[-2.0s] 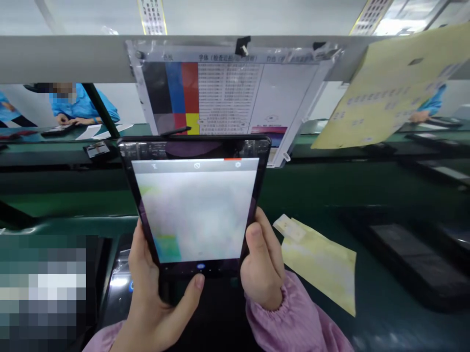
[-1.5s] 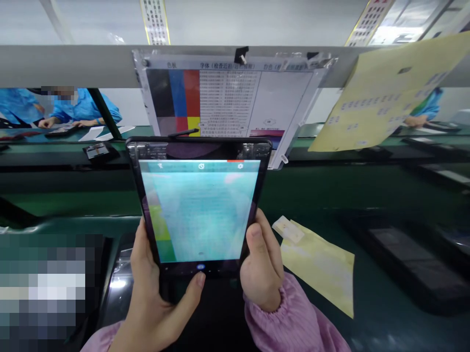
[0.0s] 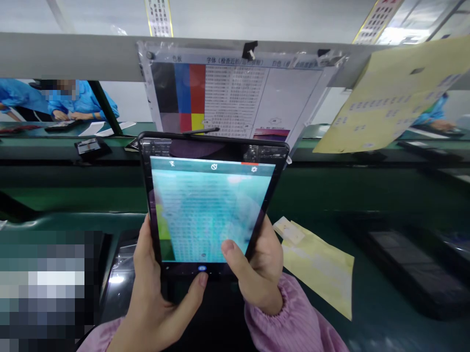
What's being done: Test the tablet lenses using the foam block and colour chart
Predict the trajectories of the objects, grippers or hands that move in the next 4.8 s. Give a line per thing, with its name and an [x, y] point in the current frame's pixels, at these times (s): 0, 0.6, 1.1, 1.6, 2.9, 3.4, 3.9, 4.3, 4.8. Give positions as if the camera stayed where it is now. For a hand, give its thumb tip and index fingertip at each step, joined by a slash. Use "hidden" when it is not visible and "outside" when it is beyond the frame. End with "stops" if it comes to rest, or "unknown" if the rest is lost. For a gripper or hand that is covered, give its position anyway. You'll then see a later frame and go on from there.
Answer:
black tablet: [209, 205] [208, 206] [209, 205] [210, 204] [221, 287] stops
black tablet: [121, 276] [121, 276] [121, 276] [121, 276] [132, 276] [146, 262] [162, 247] [204, 218] [203, 219]
left hand: [198, 263]/[148, 216] [197, 265]/[149, 217] [196, 264]/[147, 216] [197, 264]/[148, 213] [107, 290]/[104, 266] unknown

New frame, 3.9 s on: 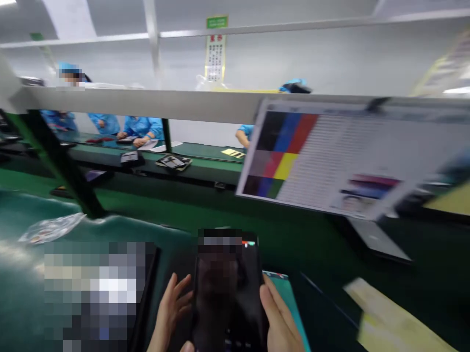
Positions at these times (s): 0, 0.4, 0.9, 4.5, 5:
black tablet: [228, 293] [340, 295] [328, 291] hidden [180, 327]
white foam block: [365, 296] [365, 296] [365, 296] [358, 314] [363, 309]
left hand: [181, 319]/[172, 268] [304, 342]/[251, 259] outside/[251, 266] unknown
right hand: [259, 288]/[251, 273] [371, 322]/[356, 272] [374, 335]/[382, 291] [346, 314]/[336, 297] [341, 296]/[356, 299]

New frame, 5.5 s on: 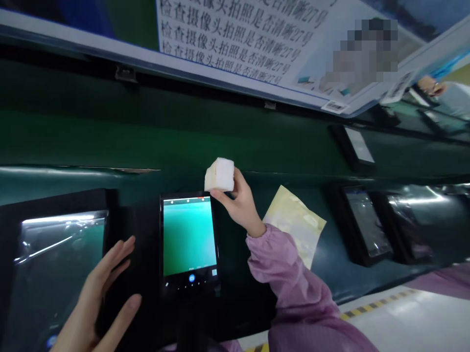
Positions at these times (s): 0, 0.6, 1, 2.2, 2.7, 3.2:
black tablet: [59, 284] [59, 284] [59, 284] [61, 274] [68, 270] [70, 266]
white foam block: [220, 176] [216, 181] [217, 181] [94, 197] [52, 189] [52, 188]
left hand: [146, 279]/[128, 236] [189, 274]/[160, 223] [190, 273]/[163, 223] [22, 322]/outside [41, 323]/outside [43, 321]/outside
right hand: [209, 190]/[218, 163] [205, 194]/[208, 171] [207, 195]/[210, 170] [111, 219]/[115, 177] [73, 209]/[81, 169] [68, 208]/[73, 169]

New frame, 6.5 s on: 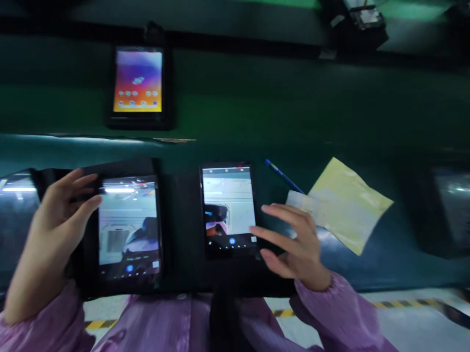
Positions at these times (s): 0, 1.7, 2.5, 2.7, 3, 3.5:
left hand: [103, 191]/[83, 164] [106, 192]/[98, 173] [113, 186]/[100, 168] [116, 186]/[100, 168] [108, 188]/[96, 170] [106, 185]/[95, 168]
right hand: [260, 239]/[250, 226] [229, 180]/[221, 176] [225, 178]/[217, 174] [225, 180]/[216, 174] [224, 181]/[216, 176] [266, 209]/[265, 191]

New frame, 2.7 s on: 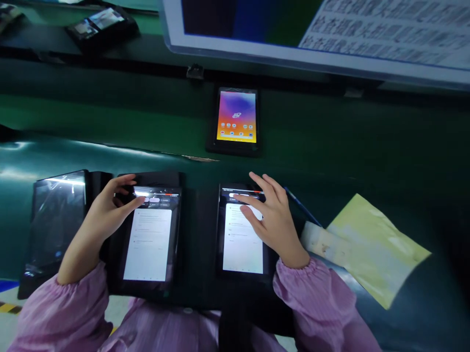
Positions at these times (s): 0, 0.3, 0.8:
right hand: [242, 203]/[234, 196] [241, 205]/[234, 199] [281, 240]/[281, 220]

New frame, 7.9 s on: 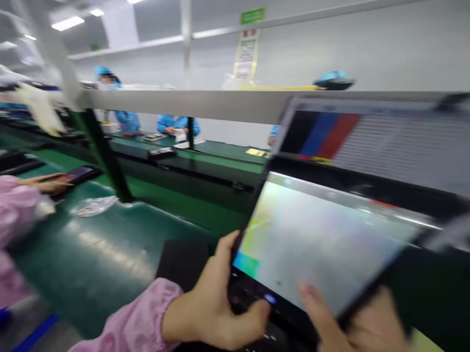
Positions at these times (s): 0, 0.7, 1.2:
black tablet: [327, 249] [307, 253] [306, 254]
left hand: [267, 309]/[246, 229] [264, 301]/[251, 244] [267, 303]/[251, 246]

